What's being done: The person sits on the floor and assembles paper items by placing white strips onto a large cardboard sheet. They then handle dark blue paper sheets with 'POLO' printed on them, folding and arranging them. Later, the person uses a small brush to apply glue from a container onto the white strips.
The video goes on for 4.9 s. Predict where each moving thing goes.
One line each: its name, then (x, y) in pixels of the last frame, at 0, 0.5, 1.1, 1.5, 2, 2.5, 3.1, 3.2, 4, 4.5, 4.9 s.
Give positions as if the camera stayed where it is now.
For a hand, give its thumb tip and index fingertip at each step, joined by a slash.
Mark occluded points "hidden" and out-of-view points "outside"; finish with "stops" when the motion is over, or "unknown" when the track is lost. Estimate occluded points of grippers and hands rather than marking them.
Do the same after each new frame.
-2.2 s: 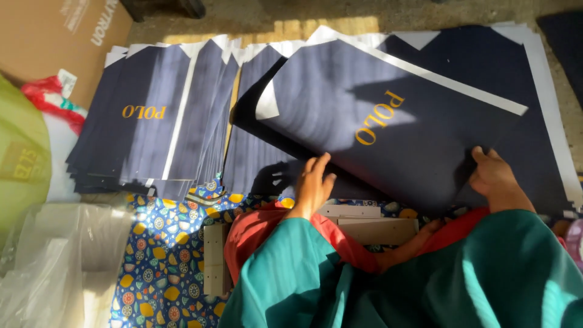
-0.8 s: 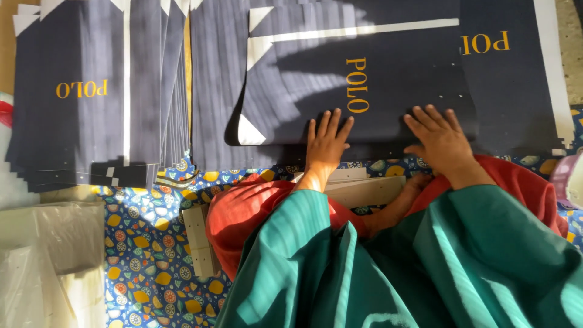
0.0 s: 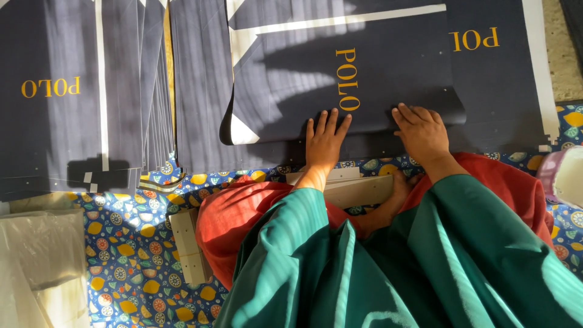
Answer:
left hand: (335, 133)/(349, 115) (333, 135)/(346, 119) (330, 137)/(345, 114) (340, 138)/(345, 116) (343, 138)/(343, 116) (343, 138)/(342, 117) (305, 124)/(295, 106) (294, 123)/(283, 106) (315, 132)/(281, 109) (317, 138)/(283, 110) (319, 137)/(281, 110)
right hand: (393, 130)/(393, 109) (389, 132)/(390, 114) (390, 126)/(390, 110) (391, 130)/(393, 110) (380, 139)/(381, 112) (374, 138)/(381, 111) (353, 128)/(359, 107) (352, 128)/(359, 107) (351, 127)/(360, 105) (368, 127)/(382, 99) (434, 121)/(470, 90)

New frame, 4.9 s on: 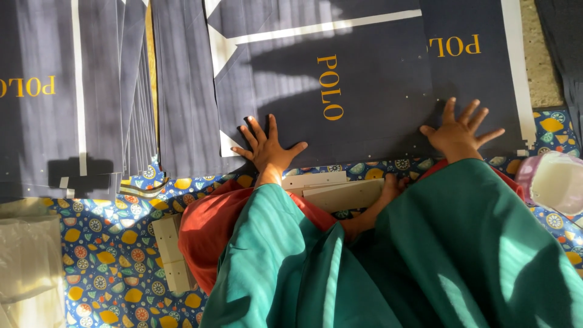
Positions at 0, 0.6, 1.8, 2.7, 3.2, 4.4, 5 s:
folded navy POLO paper bag: (324, 71) (321, 70) (327, 76) (321, 78) (322, 77) (314, 74) (292, 92)
left hand: (307, 144)/(269, 116) (304, 144)/(268, 115) (231, 151)/(201, 133) (233, 155)/(200, 132) (221, 156)/(203, 133) (224, 136)/(207, 119) (256, 146)/(230, 131)
right hand: (420, 129)/(454, 99) (358, 131)/(368, 105) (302, 144)/(310, 116) (379, 133)/(396, 113) (408, 132)/(427, 113) (411, 134)/(422, 130) (373, 120)/(380, 111)

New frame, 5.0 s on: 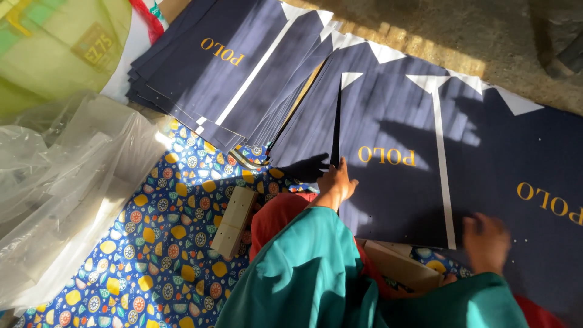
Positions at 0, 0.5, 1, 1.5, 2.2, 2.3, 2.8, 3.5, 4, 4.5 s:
folded navy POLO paper bag: (412, 159) (420, 157) (392, 101) (281, 51) (229, 70) (225, 63) stops
left hand: (356, 180)/(342, 158) (365, 169)/(353, 147) (367, 140)/(360, 122) (340, 117)/(336, 105) (337, 118)/(330, 105) (337, 119)/(329, 105) (335, 122)/(330, 107) (368, 150)/(368, 133) (384, 207)/(395, 189) (377, 208)/(388, 193)
right hand: (467, 220)/(474, 216) (490, 230)/(495, 223) (433, 190)/(436, 188) (300, 137)/(307, 127) (259, 131)/(265, 122) (258, 138)/(264, 130) (274, 144)/(275, 137) (417, 232)/(437, 213) (406, 253)/(420, 230) (432, 250)/(447, 239)

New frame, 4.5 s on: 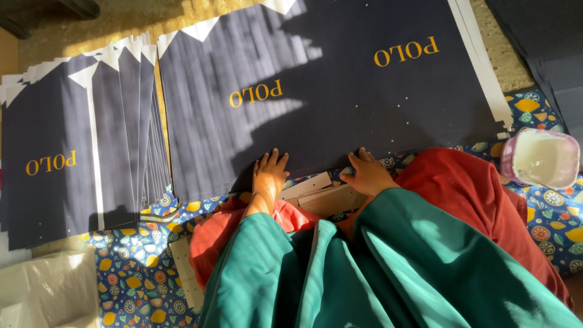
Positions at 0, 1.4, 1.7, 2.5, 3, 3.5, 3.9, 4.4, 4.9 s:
large navy POLO sheet with beige back: (323, 84) (327, 80) (324, 78) (332, 70) outside (317, 55) (323, 74) (323, 76) (323, 84)
left hand: (287, 173)/(285, 154) (282, 168)/(286, 165) (280, 171)/(283, 169) (355, 136)/(359, 113) (290, 67)/(300, 72) (261, 167)/(272, 174) (272, 167)/(272, 168) (286, 169)/(288, 169) (248, 171)/(250, 166)
right hand: (340, 176)/(350, 155) (379, 134)/(379, 139) (372, 135)/(385, 135) (390, 130)/(383, 120) (357, 157)/(374, 123) (404, 150)/(383, 129) (411, 139)/(399, 118) (351, 170)/(351, 138) (333, 179)/(327, 157)

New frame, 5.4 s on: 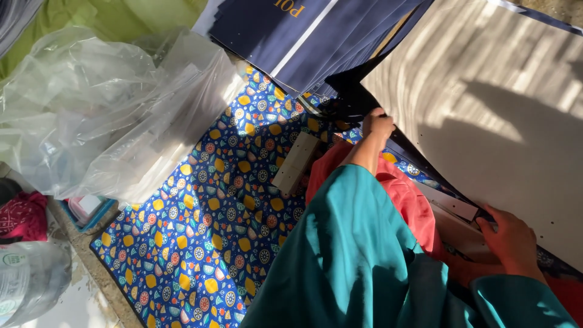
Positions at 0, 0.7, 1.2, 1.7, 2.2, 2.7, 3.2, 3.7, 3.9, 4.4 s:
large navy POLO sheet with beige back: (506, 132) (533, 138) (537, 136) (546, 141) (548, 145) (541, 144) stops
left hand: (390, 119)/(387, 113) (404, 132)/(402, 126) (419, 137)/(426, 124) (428, 145)/(434, 131) (430, 147)/(432, 140) (428, 146)/(427, 140) (428, 145)/(430, 140) (429, 144)/(430, 139) (427, 144)/(428, 138) (427, 139)/(427, 138)
right hand: (479, 221)/(485, 206) (405, 142)/(413, 129) (425, 137)/(424, 132) (443, 143)/(434, 137) (444, 145)/(435, 141) (442, 143)/(433, 141) (441, 140)/(434, 142) stops

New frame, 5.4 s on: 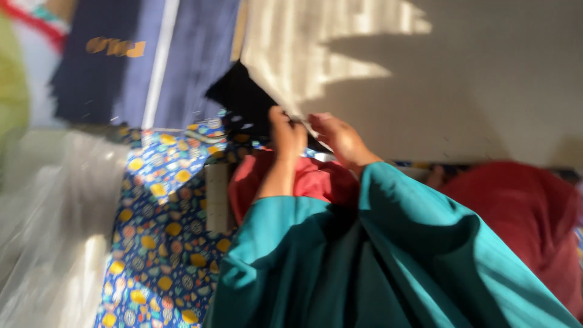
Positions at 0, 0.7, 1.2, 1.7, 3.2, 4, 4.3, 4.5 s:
pair of white punched strips: hidden hidden hidden (370, 160) (508, 210) (541, 219) (542, 217) (530, 207)
left hand: (299, 121)/(283, 108) (284, 123)/(243, 118) (322, 149)/(317, 126) (363, 183)/(362, 175) (469, 208)/(468, 201) (512, 219)/(511, 200) (506, 213)/(508, 196) (495, 209)/(491, 190)
right hand: (324, 118)/(313, 119) (410, 140)/(426, 133) (404, 149)/(409, 139) (392, 173)/(394, 174) (570, 220)/(571, 216) outside outside outside

